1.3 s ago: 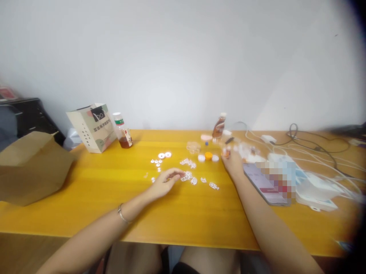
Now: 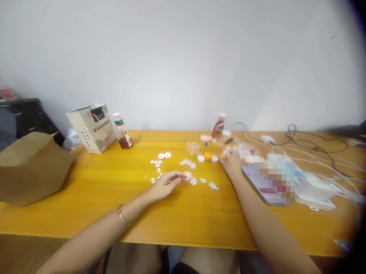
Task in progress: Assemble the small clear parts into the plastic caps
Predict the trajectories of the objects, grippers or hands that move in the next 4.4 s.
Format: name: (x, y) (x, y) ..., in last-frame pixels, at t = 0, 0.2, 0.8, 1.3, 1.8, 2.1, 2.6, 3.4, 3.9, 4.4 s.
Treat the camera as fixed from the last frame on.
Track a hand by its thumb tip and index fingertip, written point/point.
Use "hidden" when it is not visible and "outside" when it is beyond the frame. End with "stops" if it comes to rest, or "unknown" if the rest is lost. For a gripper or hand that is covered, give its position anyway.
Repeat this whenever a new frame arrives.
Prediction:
large white plastic disc: (161, 155) (161, 155) (161, 155) (161, 155) (161, 155) (161, 155) (162, 156) (180, 183) (179, 193) (179, 193)
small white plastic disc: (153, 162) (153, 162) (153, 162) (153, 161) (161, 170) (166, 177) (177, 189) (177, 189) hidden hidden
left hand: (181, 179)/(186, 177) (181, 180)/(186, 178) (180, 178)/(185, 177) (152, 161)/(155, 158) (171, 176)/(172, 176) (180, 190)/(179, 191) (165, 165)/(165, 160) (175, 198)/(183, 189) (170, 190)/(174, 188) (143, 170)/(146, 171)
right hand: (221, 157)/(226, 153) (221, 156)/(221, 155) (223, 156)/(221, 155) (219, 154)/(215, 152) (216, 155)/(212, 153) (216, 155)/(212, 153) (215, 155)/(211, 154) (215, 155)/(211, 153) (215, 155)/(211, 153) (204, 158)/(201, 158)

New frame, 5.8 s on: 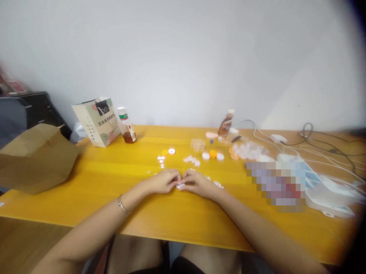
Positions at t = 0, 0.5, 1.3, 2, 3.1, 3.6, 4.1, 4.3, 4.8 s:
large white plastic disc: (180, 186) (180, 185) (180, 186) (181, 185) (181, 182) (181, 181) (183, 180) (183, 179) (183, 177)
right hand: (182, 189)/(179, 186) (182, 187)/(179, 186) (182, 187)/(179, 187) (182, 188)/(180, 186) (184, 184)/(181, 183) (184, 184)/(180, 184) (184, 184)/(181, 185) (184, 183)/(181, 184) (183, 179)/(182, 177)

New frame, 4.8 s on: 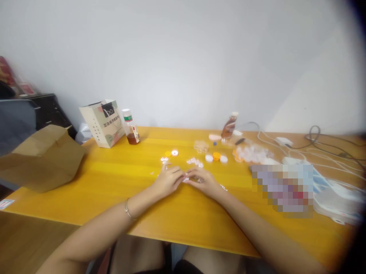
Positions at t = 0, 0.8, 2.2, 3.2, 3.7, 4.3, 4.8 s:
large white plastic disc: (186, 179) (190, 168) (187, 171) (187, 171) (187, 174) (187, 172) (188, 171)
left hand: (183, 177)/(185, 178) (168, 170)/(171, 172) (169, 170)/(170, 173) (173, 173)/(173, 174) (184, 178)/(185, 177) stops
right hand: (187, 181)/(185, 179) (191, 172)/(193, 168) (190, 175)/(189, 169) (189, 175)/(188, 169) (187, 177)/(184, 172) (189, 175)/(187, 170) (190, 174)/(189, 168)

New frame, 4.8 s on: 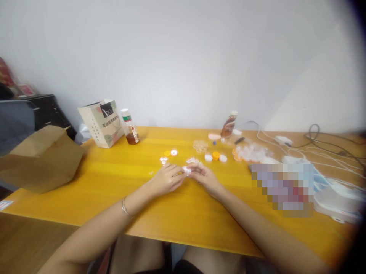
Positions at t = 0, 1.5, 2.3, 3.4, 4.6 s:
large white plastic disc: (187, 170) (185, 174) (183, 181) (184, 178) hidden
left hand: (181, 179)/(185, 177) (164, 174)/(167, 177) (180, 178)/(181, 179) (177, 182)/(184, 178) (221, 157)/(224, 154)
right hand: (189, 173)/(188, 168) (187, 178)/(184, 169) (186, 184)/(180, 177) (188, 182)/(183, 173) (191, 176)/(188, 169)

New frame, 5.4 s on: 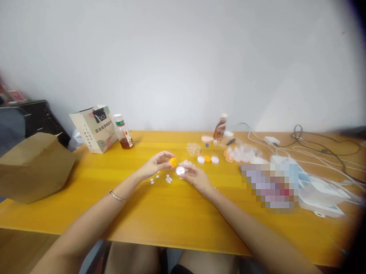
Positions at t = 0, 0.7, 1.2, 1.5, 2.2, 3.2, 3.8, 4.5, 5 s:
orange plastic cap: (173, 162) (179, 173) (178, 175) (178, 175) (180, 189) (178, 196) stops
left hand: (171, 164)/(174, 158) (178, 177)/(183, 168) (176, 178)/(183, 170) (176, 179)/(182, 170) (180, 194)/(184, 187) (170, 179)/(172, 180) (177, 177)/(179, 178) (177, 177)/(179, 174) (176, 173)/(181, 169)
right hand: (181, 175)/(180, 166) (180, 177)/(179, 169) (180, 179)/(179, 171) (180, 177)/(178, 170) (194, 160)/(195, 164) (189, 179)/(192, 176) (187, 173)/(189, 173) (188, 169)/(191, 169) (185, 171)/(184, 172)

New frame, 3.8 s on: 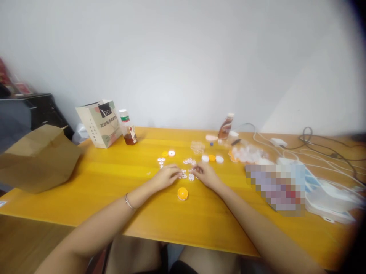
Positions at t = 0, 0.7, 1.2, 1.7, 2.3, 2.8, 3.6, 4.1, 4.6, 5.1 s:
small white plastic frame piece: (193, 167) (192, 166) (190, 169) (185, 168) (184, 167) (184, 167) (185, 170) (186, 171) (191, 166) (191, 166)
left hand: (181, 175)/(183, 175) (182, 174)/(183, 172) (180, 171)/(185, 167) (184, 169)/(185, 165) (184, 169)/(183, 166) (185, 169)/(182, 167) (184, 169)/(182, 170) (185, 170)/(186, 166) (182, 178)/(189, 170) (181, 175)/(184, 176)

